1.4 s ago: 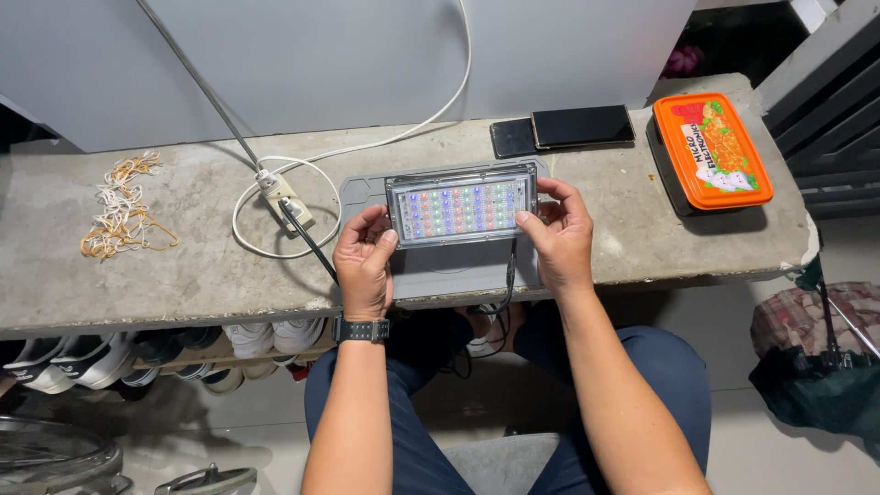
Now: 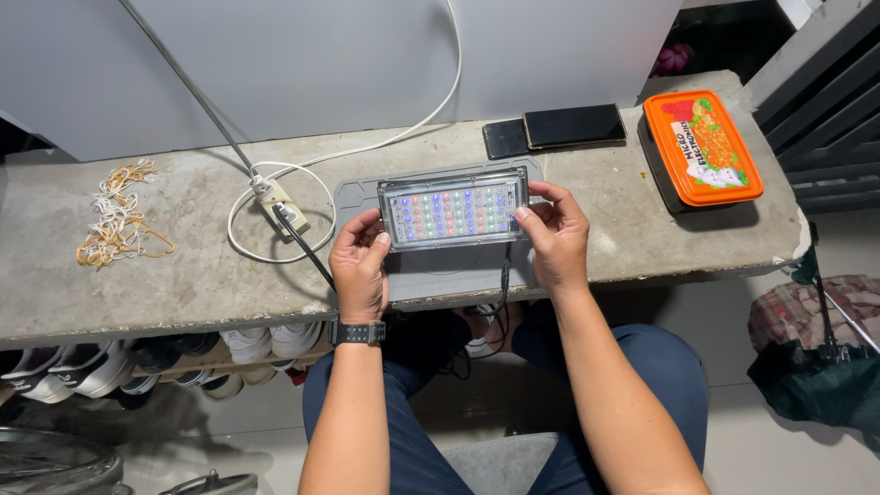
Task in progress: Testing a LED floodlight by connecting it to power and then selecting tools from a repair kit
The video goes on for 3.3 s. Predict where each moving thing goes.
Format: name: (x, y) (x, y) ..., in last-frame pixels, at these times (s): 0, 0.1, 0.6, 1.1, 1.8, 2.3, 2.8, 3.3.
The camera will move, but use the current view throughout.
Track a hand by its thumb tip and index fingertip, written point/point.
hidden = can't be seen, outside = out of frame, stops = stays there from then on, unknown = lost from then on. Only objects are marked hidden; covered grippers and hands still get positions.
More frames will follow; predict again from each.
plug on black power cord: (279, 213) (279, 213) (279, 213) (279, 213) (279, 213) (279, 213) (289, 220) (306, 239)
left hand: (392, 232)/(374, 208) (392, 233)/(374, 209) (393, 233)/(374, 209) (393, 234)/(374, 211) (393, 238)/(390, 215) (262, 275)/(268, 265) (273, 238)/(268, 222) (263, 238)/(250, 224)
right hand: (514, 209)/(530, 184) (514, 209)/(530, 183) (517, 207)/(531, 182) (521, 203)/(528, 182) (521, 204)/(517, 187) (371, 218)/(361, 194) (294, 223)/(285, 215) (326, 253)/(306, 240)

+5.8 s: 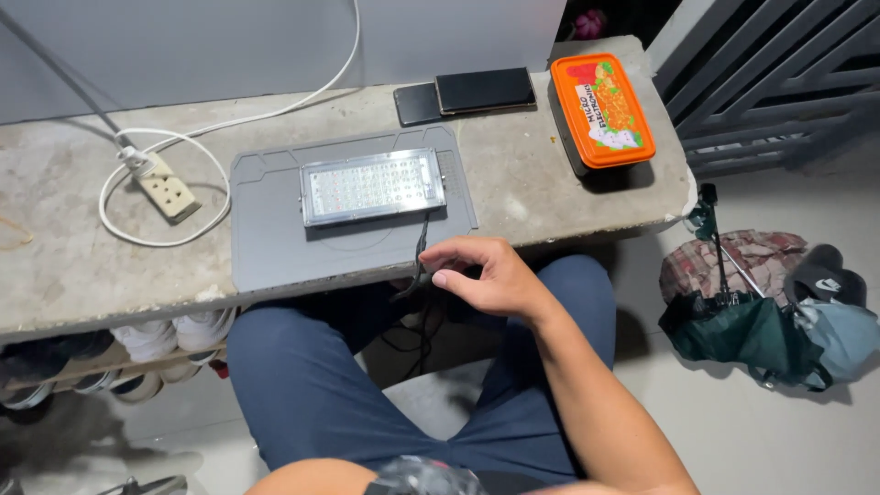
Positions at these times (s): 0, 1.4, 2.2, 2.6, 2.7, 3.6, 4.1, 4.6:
black plastic tool box: (598, 124) (565, 176) (555, 177) (567, 164) stops
orange box lid: (601, 110) (570, 164) (575, 152) (642, 140) (630, 146) (623, 144) stops
right hand: (435, 275)/(424, 257) (538, 210)/(565, 174) (560, 208)/(578, 168) (678, 176)/(693, 160) (660, 180)/(674, 170) (558, 194)/(550, 193) stops

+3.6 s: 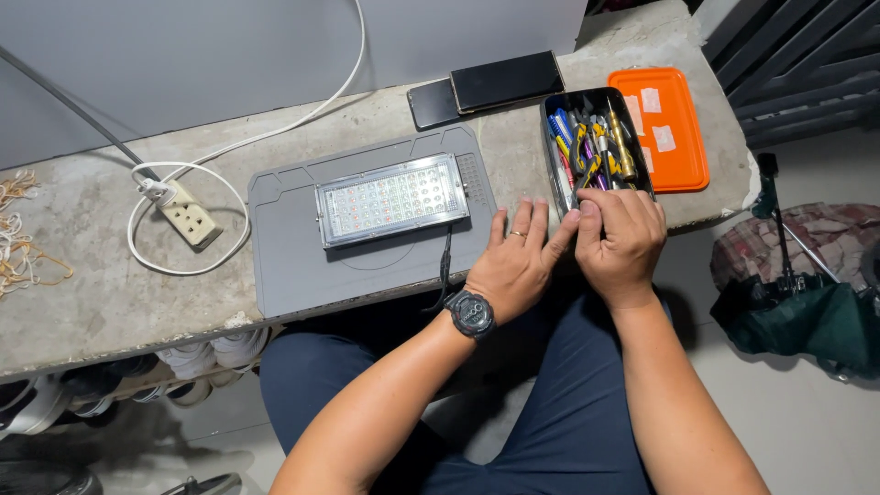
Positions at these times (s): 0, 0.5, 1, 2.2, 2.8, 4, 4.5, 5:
yellow and black pliers: (586, 154) (586, 154) (586, 154) (586, 154) (586, 154) (586, 154) (594, 171) (589, 162)
left hand: (548, 257)/(576, 213) (548, 254)/(576, 215) (547, 253)/(576, 214) (551, 265)/(572, 214) (549, 273)/(569, 213) stops
right hand: (587, 196)/(578, 194) (586, 197)/(579, 196) (588, 195)/(580, 193) (659, 198)/(636, 173) (660, 194)/(641, 172) (632, 193)/(637, 173) (580, 194)/(578, 166) (590, 204)/(565, 187)

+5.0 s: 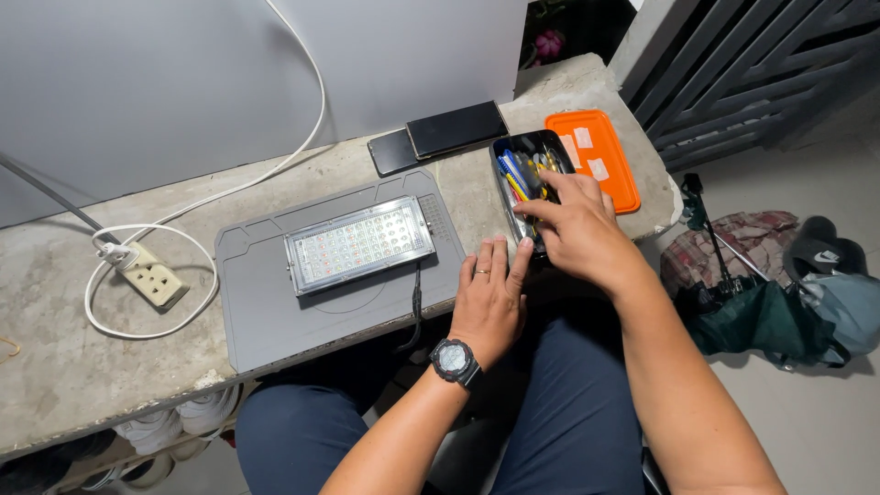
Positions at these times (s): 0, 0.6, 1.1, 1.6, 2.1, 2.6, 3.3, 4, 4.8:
yellow and black pliers: (538, 190) (584, 184) (530, 196) (527, 194) (527, 194) (527, 194) (527, 194) (531, 189) (641, 133)
right hand: (543, 226)/(519, 213) (588, 196)/(580, 179) (529, 219)/(516, 200) (619, 197)/(607, 187) (587, 212)/(579, 208) (565, 222)/(570, 198) (569, 220)/(565, 198) (544, 204)/(543, 194) (635, 135)/(631, 118)

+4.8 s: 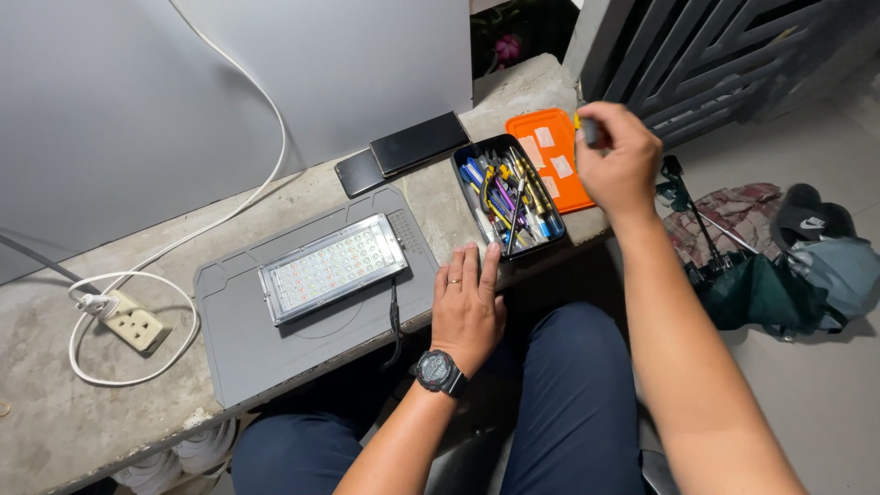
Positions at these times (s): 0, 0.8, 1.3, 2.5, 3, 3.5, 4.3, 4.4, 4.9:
yellow and black pliers: (587, 129) (555, 149) stops
yellow and black cutting pliers: (500, 190) (489, 183) (566, 107) (571, 140) stops
thin black precision tool: (516, 216) (516, 216) (516, 216) (503, 210) (508, 204) (534, 193) (568, 163) (562, 168) (427, 186)
right hand: (585, 131)/(578, 115) (477, 193)/(466, 181) (564, 136)/(553, 120) (497, 226)/(479, 201) (506, 213)/(493, 187) (529, 194)/(522, 167) (568, 165)/(560, 135) (557, 167)/(547, 141) (442, 204)/(427, 198)

